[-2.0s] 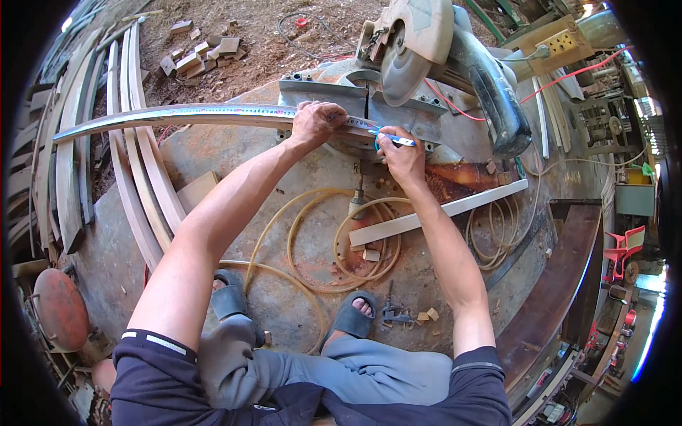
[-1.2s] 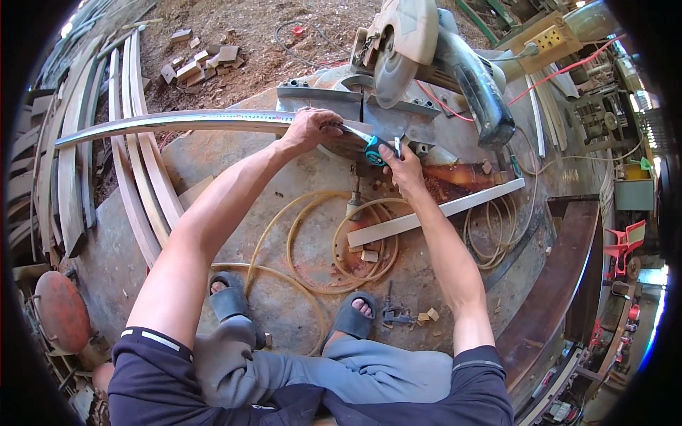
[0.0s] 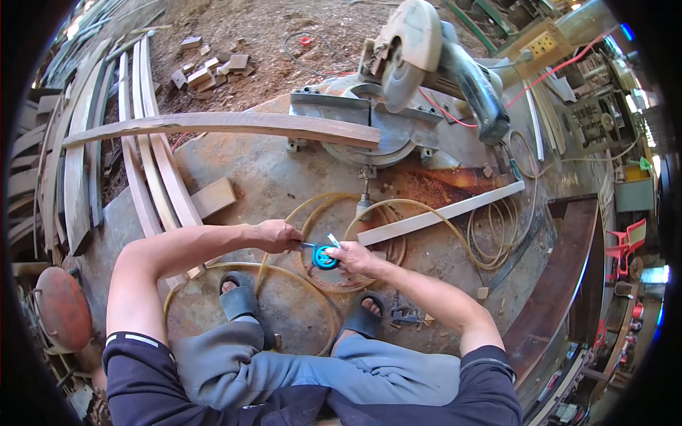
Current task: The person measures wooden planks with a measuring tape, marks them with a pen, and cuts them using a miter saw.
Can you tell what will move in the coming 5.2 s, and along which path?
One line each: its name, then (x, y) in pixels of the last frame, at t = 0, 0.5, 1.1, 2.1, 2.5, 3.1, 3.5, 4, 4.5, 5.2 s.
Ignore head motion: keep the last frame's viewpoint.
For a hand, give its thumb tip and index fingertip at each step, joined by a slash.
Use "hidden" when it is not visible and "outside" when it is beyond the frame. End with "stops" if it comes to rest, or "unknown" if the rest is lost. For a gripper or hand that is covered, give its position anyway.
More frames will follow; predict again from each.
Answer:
long pinkish-brown wooden plank: (216, 122) (218, 123) (222, 102) (220, 101) (217, 103) (218, 102) (218, 101) (219, 101) (217, 101) (214, 102)
blue and white pen: (336, 243) (355, 254) stops
miter saw: (424, 66) (424, 66) (424, 57) (417, 73) (415, 74) (415, 78) (413, 80) (414, 80) (414, 82) (397, 95)
left hand: (298, 248)/(296, 245) (280, 134)/(273, 112) (284, 112)/(295, 87) (280, 110)/(292, 86) (281, 111)/(290, 90) stops
right hand: (327, 250)/(330, 260) (351, 241)/(357, 227) (473, 82)/(462, 83) (437, 135)/(442, 136) (432, 139)/(440, 142) (427, 148)/(437, 149) (425, 154)/(435, 152) (426, 154)/(437, 151) (427, 156)/(436, 152) (401, 171)/(418, 161)

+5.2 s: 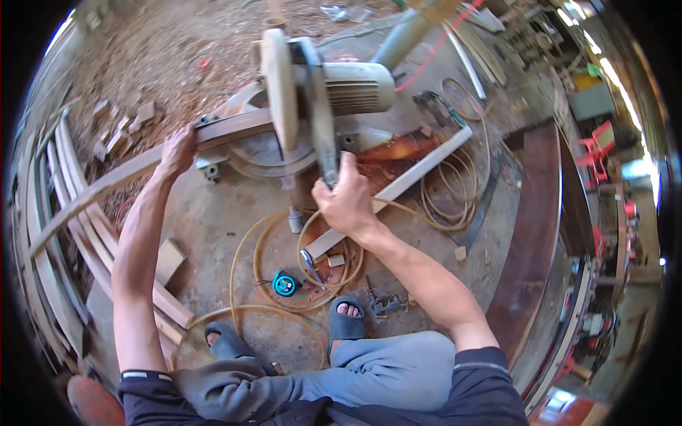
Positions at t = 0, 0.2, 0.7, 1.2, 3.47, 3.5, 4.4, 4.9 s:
long pinkish-brown wooden plank: (133, 168) (140, 164) (134, 176) (141, 245) (89, 276) (88, 277) (101, 276) (93, 266)
miter saw: (298, 94) (302, 99) (300, 55) (302, 49) stops
left hand: (194, 147)/(194, 131) (195, 147)/(196, 129) (196, 156)/(192, 128) (231, 231)/(230, 216) (173, 342)/(148, 331) (173, 342)/(148, 334) (167, 350)/(181, 342) (160, 321)/(171, 313)
right hand: (321, 180)/(338, 161) (320, 188)/(339, 167) (350, 103)/(348, 103) (316, 248)/(326, 213) (303, 334)/(298, 318) (303, 334)/(298, 318) (305, 333)/(301, 319) (326, 298)/(331, 293)

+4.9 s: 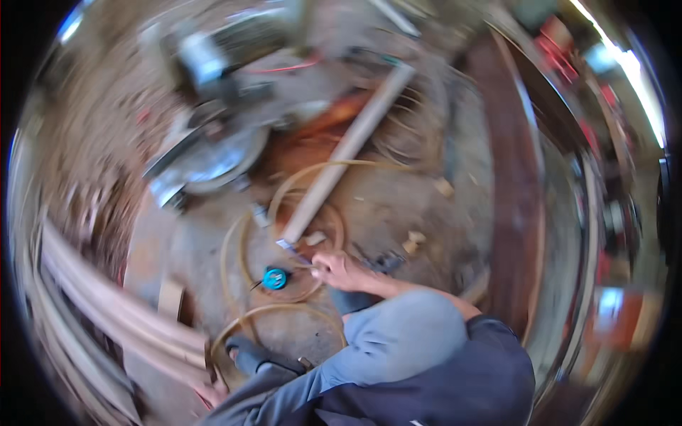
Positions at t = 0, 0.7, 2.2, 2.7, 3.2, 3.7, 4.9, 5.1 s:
long rough tan wooden plank: (475, 288) (479, 294) (409, 259) (320, 280) (250, 306) (182, 355) (150, 247) (144, 252)
left hand: (183, 353)/(193, 343) (259, 345)/(257, 335) (322, 294)/(312, 271) (247, 304)/(237, 277) (221, 302)/(215, 285) (113, 352)/(107, 345) (138, 284)/(122, 263) (162, 257)/(148, 239)
right hand: (321, 278)/(325, 271) (400, 337)/(407, 343) (364, 278)/(343, 260) (430, 231)/(412, 232) (444, 234)/(420, 231) (402, 233)/(383, 233) (327, 253)/(326, 254) (312, 254)/(312, 252)

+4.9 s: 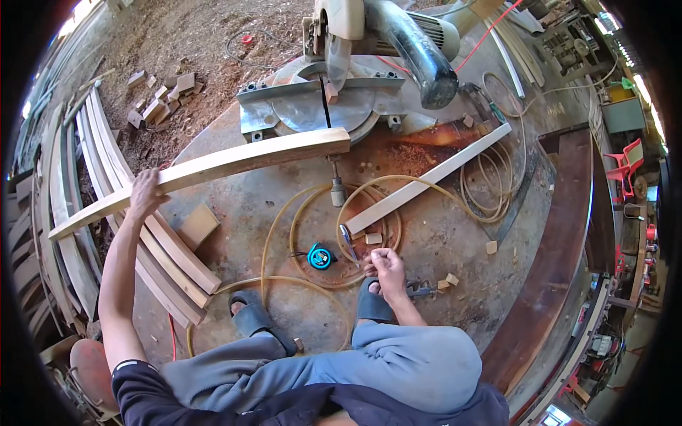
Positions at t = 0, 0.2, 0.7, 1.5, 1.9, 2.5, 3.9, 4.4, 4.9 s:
teal measuring tape: (320, 258) (320, 258) (320, 258) (320, 258) (320, 258) (320, 258) (329, 243) (342, 265) (336, 272)
long rough tan wooden plank: (197, 170) (195, 172) (194, 178) (186, 192) (180, 192) (165, 189) (165, 173) stops
left hand: (163, 199)/(157, 171) (204, 185)/(198, 162) (204, 176)/(205, 159) (207, 188)/(204, 170) (204, 190)/(202, 171) (215, 173)/(212, 158) (317, 248)/(324, 237) (307, 267)/(306, 268) (317, 278)/(316, 272)
right hand: (372, 254)/(369, 254) (360, 248)/(359, 247) (379, 170)/(378, 162) (363, 118)/(366, 103) (371, 239)/(371, 241) (317, 286)/(313, 270) (318, 260)/(319, 231) (334, 290)/(331, 261) (316, 278)/(327, 268)

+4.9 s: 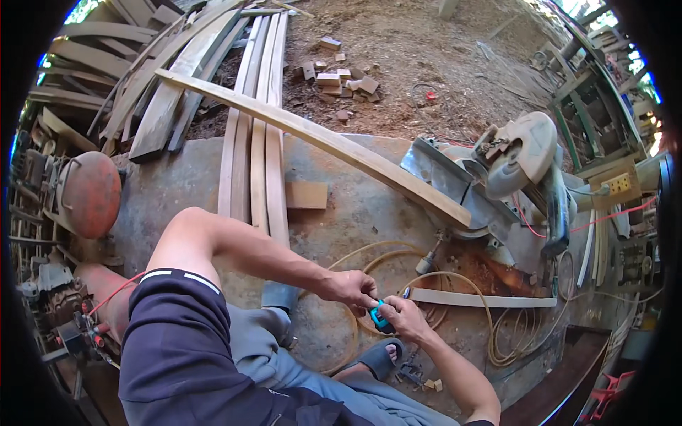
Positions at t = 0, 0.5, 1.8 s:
teal measuring tape: (382, 316) (461, 342) (420, 308)
left hand: (376, 310)/(373, 305) (269, 118)/(272, 118) (231, 130)/(236, 131)
right hand: (377, 309)/(381, 309) (455, 334)/(452, 331) (411, 290)/(414, 297)

